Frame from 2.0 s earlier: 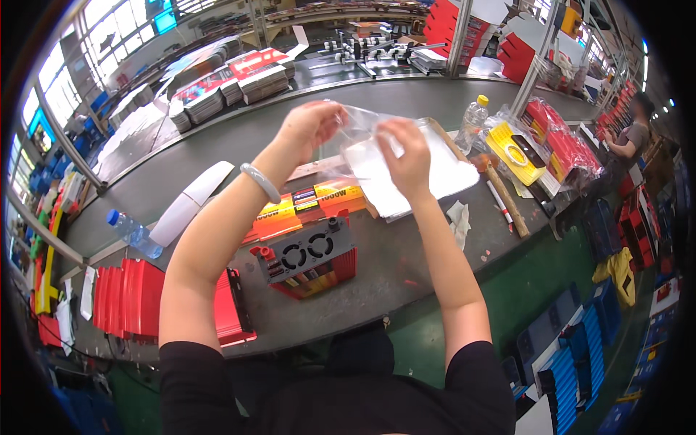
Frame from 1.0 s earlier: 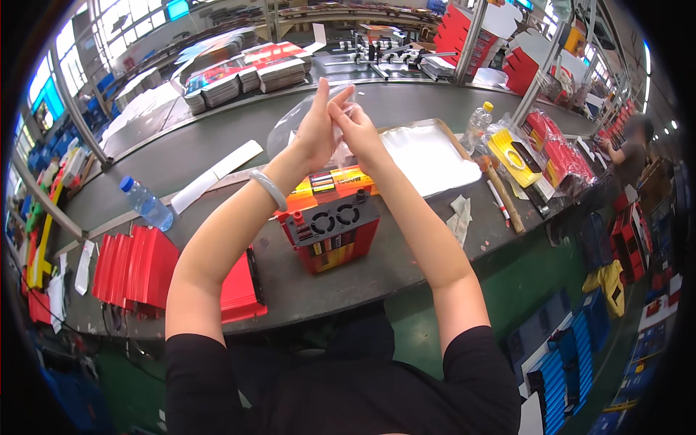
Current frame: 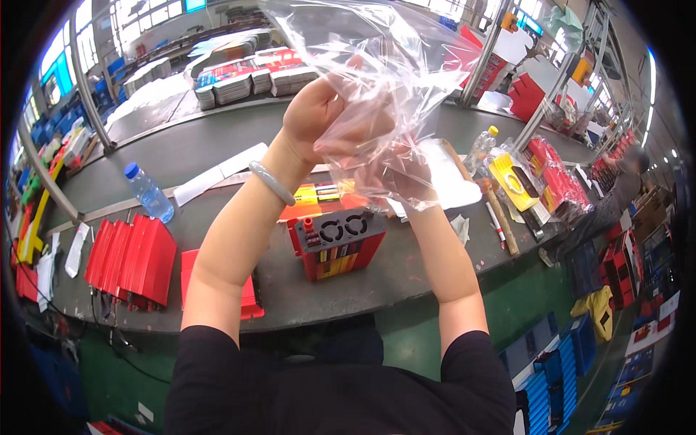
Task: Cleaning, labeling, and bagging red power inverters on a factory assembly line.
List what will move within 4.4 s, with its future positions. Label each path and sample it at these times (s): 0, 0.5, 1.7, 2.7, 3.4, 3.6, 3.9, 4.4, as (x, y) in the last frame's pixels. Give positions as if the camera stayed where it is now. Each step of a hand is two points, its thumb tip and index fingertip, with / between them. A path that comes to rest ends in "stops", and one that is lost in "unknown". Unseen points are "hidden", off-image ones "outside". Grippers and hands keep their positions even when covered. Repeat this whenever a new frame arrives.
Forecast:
clear plastic bag: (383, 92) (381, 260) (362, 207) (348, 217) (330, 209) (337, 213) (333, 216) (335, 219)
left hand: (347, 64)/(388, 83) (290, 226)/(303, 222) (287, 211)/(296, 210) (286, 221)/(285, 216) (286, 224)/(289, 228) (292, 237)/(284, 226) (291, 248)/(281, 227) (285, 212)/(287, 199)
right hand: (404, 126)/(368, 125) (428, 200)/(415, 194) (388, 192)/(372, 179) (385, 211)/(378, 204) (371, 206)/(365, 206) (371, 222)/(370, 222) (374, 228)/(377, 224) (402, 184)/(375, 175)

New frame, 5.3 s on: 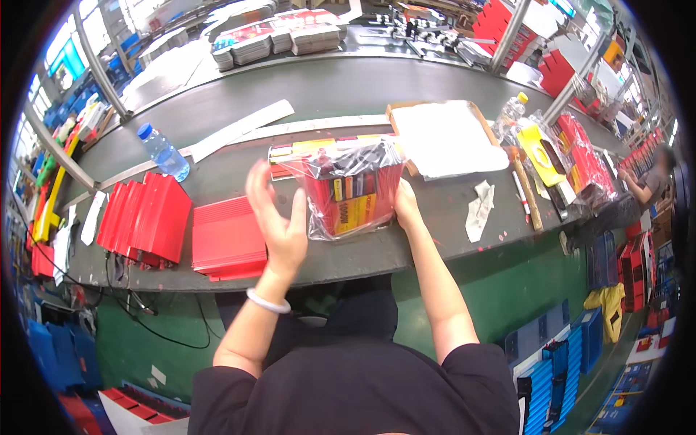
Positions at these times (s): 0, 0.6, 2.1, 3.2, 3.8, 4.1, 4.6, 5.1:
clear plastic bag: (350, 185) (336, 172) (413, 194) (547, 182) (551, 173) (548, 180) stops
red power inverter: (351, 190) (337, 179) (417, 199) (547, 182) (551, 173) (548, 180) stops
red power inverter: (229, 237) (229, 237) (229, 237) (229, 237) (229, 237) (229, 237) (229, 237) (254, 238)
left hand: (310, 195)/(271, 164) (332, 173)/(322, 136) (399, 196)/(403, 156) (360, 128)/(353, 63) (129, 176)/(106, 156) (194, 272)/(193, 259) (219, 285)/(181, 252) (246, 277)/(194, 232)
right hand: (390, 174)/(378, 172) (399, 150)/(385, 155) (440, 218)/(454, 159) (549, 192)/(568, 177) (556, 178)/(576, 168) (475, 110)/(478, 97) (273, 188)/(272, 178) (332, 161)/(330, 140)

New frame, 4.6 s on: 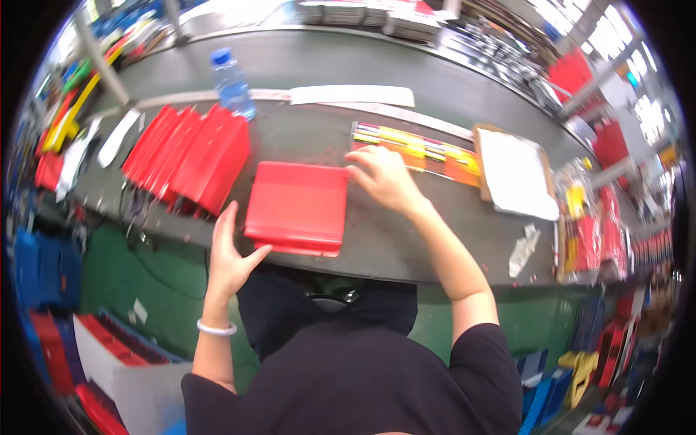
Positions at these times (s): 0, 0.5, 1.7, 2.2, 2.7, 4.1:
red power inverter: (297, 207) (326, 213) (360, 222) stops
white backing paper strip: (352, 96) (352, 96) (365, 103) (188, 329) (310, 274) hidden
left hand: (267, 249)/(234, 202) (304, 250)/(258, 185) (311, 96)/(307, 98) (164, 306)/(164, 308) (287, 247)/(290, 244) (364, 137)/(362, 142)
right hand: (359, 167)/(360, 155) (413, 158)/(417, 137) (434, 173)/(434, 170) (342, 272)/(342, 257) (351, 288)/(354, 284) (385, 146)/(389, 145)

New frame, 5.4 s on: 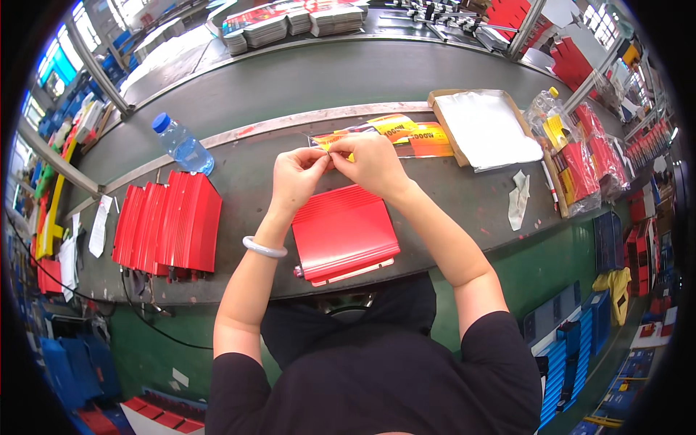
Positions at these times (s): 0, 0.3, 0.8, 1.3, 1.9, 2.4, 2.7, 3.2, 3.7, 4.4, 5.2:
backing strip with yellow labels: (370, 132) (366, 133) (350, 149) (346, 160) stops
yellow and black 1000W label: (337, 139) (332, 139) (423, 106) (322, 116) (316, 167) (323, 203) (335, 208) (338, 221) (346, 232) (347, 232) (351, 229)
left hand: (326, 156)/(330, 156) (324, 155)/(329, 155) (271, 167)/(273, 167) (320, 134)/(328, 125) (271, 175)/(281, 164) (271, 214)/(271, 215) (275, 223)/(271, 220) (289, 233)/(288, 238) (299, 243)/(295, 247) (302, 239)/(297, 242) unknown
right hand: (334, 157)/(334, 151) (332, 148)/(333, 149) (446, 109)/(435, 105) (341, 156)/(341, 141) (360, 157)/(355, 152) (394, 196)/(398, 188) (404, 198)/(408, 191) (400, 208)/(403, 199) (400, 216)/(402, 201) stops

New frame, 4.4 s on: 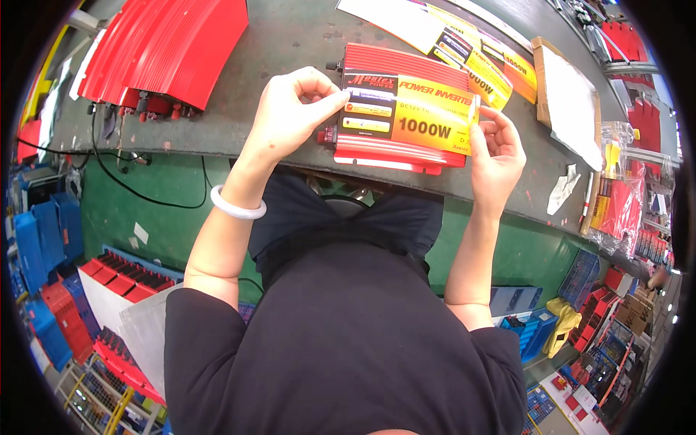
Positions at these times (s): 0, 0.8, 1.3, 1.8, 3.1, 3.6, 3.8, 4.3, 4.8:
right hand: (474, 126)/(481, 110) (473, 126)/(481, 110) (473, 126)/(480, 109) (468, 129)/(480, 111) (466, 130)/(479, 114) (465, 130)/(482, 112) (465, 132)/(480, 114) (463, 132)/(477, 114) (452, 135)/(455, 107)

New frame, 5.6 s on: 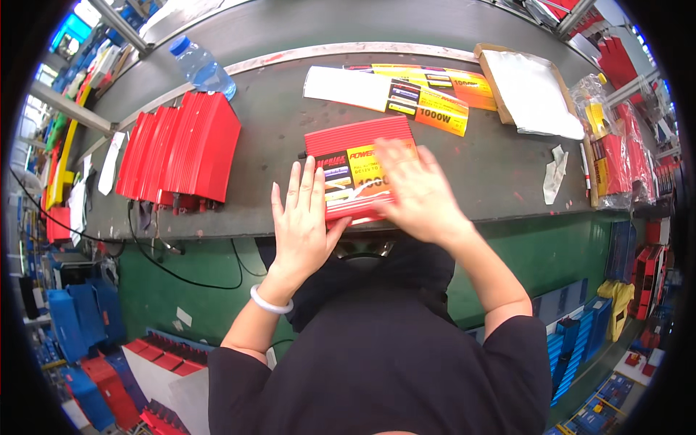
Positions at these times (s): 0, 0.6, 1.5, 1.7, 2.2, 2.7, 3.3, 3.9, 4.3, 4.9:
left hand: (342, 219)/(317, 171) (337, 232)/(316, 185) (362, 219)/(354, 178) (347, 217)/(331, 178) (344, 191)/(341, 159) (344, 195)/(340, 160) unknown
right hand: (377, 201)/(383, 147) (378, 225)/(377, 178) (388, 204)/(385, 159) (416, 200)/(414, 162) (360, 214)/(361, 164) (400, 160)/(430, 117) (408, 143)/(417, 117) (397, 154)/(414, 117) (414, 139)/(414, 123) (415, 125)/(405, 134)

